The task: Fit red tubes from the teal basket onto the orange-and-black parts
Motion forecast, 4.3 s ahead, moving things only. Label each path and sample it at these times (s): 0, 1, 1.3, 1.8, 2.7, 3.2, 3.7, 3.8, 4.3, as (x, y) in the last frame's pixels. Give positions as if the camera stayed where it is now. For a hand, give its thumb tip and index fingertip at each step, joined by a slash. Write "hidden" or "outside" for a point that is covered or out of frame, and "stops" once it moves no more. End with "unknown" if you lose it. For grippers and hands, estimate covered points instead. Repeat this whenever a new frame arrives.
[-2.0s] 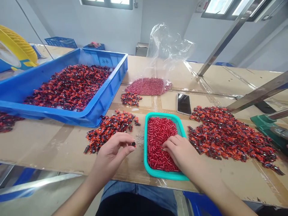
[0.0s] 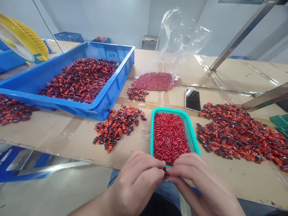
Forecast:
orange-and-black part: (165, 171) (182, 206) (185, 196) hidden hidden hidden hidden hidden hidden
orange-and-black part: hidden hidden hidden hidden (140, 136) (134, 134) (135, 134) (135, 134) (130, 133)
small red tube: hidden hidden hidden hidden hidden (186, 141) (197, 137) (195, 133) hidden
left hand: (158, 175)/(166, 174) (178, 202)/(176, 201) (179, 199)/(173, 196) (136, 123)/(141, 127) (137, 139)/(139, 144) (133, 136)/(133, 140) (134, 136)/(133, 139) (133, 137)/(132, 139) (127, 136)/(128, 133)
right hand: (173, 177)/(170, 177) outside/(169, 206) (185, 199)/(175, 185) (214, 137)/(215, 136) (170, 139)/(169, 143) (182, 134)/(187, 143) (198, 134)/(188, 138) (196, 127)/(188, 133) (171, 97)/(172, 93)

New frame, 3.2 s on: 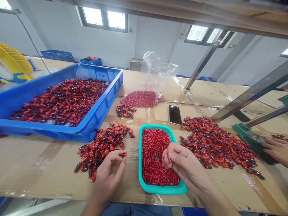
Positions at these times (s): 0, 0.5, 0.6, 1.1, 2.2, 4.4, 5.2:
orange-and-black part: (123, 155) (124, 155) (124, 155) (119, 154) (128, 185) hidden hidden
small red tube: (170, 159) (176, 155) (175, 150) hidden (159, 118) stops
left hand: (122, 158)/(122, 162) (123, 158)/(122, 161) (123, 158)/(122, 161) (116, 159)/(117, 154) (127, 189)/(126, 180) (115, 155)/(122, 153) (128, 155)/(133, 153)
right hand: (166, 152)/(171, 160) (176, 151)/(171, 155) (174, 145)/(171, 150) (157, 115)/(158, 111) (157, 184)/(156, 186) unknown

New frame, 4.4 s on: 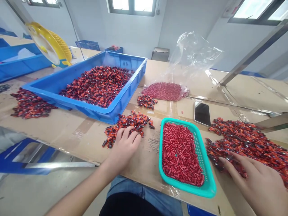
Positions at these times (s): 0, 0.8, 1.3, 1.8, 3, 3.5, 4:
orange-and-black part: hidden hidden (148, 149) (152, 159) (176, 192) hidden hidden
left hand: (135, 139)/(141, 139) (147, 142)/(151, 141) (149, 150)/(154, 147) (155, 164)/(150, 156) (164, 193)/(175, 200) unknown

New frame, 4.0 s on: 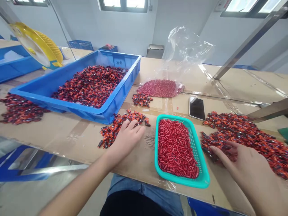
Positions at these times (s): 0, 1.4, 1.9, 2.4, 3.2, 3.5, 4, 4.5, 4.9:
orange-and-black part: hidden hidden hidden hidden (151, 149) (151, 157) (161, 170) (166, 188) (210, 147)
left hand: (138, 130)/(144, 133) (155, 176)/(159, 185) unknown
right hand: (211, 144)/(220, 147) (166, 177)/(167, 188) unknown

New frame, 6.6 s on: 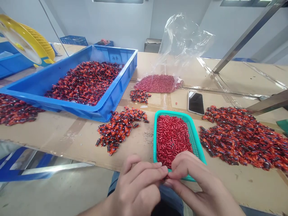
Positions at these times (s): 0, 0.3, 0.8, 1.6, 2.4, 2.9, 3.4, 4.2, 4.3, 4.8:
orange-and-black part: hidden hidden hidden (145, 147) (156, 167) (168, 189) (194, 199) hidden hidden hidden
left hand: (155, 178)/(167, 187) (160, 210)/(179, 205) (138, 128)/(142, 130) (147, 143)/(150, 141) (158, 173)/(153, 170) (163, 213)/(174, 213) (175, 207)/(185, 198) (144, 123)/(147, 124) (143, 126)/(147, 127) (139, 124)/(144, 125)
right hand: (168, 179)/(175, 184) (166, 203)/(157, 189) (208, 140)/(210, 136) (177, 143)/(175, 146) (173, 163)/(173, 167) (166, 191)/(169, 183) (185, 199)/(171, 177) (174, 143)/(171, 139) (169, 141)/(166, 141) (170, 141)/(165, 139)

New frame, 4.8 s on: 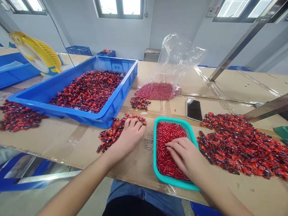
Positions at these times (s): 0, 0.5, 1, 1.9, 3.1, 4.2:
left hand: (140, 131)/(145, 131) (152, 154)/(150, 154) (152, 179)/(161, 176) unknown
right hand: (170, 148)/(165, 146) (180, 158)/(179, 157) (162, 186)/(166, 192) (155, 210)/(156, 207) (172, 150)/(173, 155) (166, 194)/(157, 190)

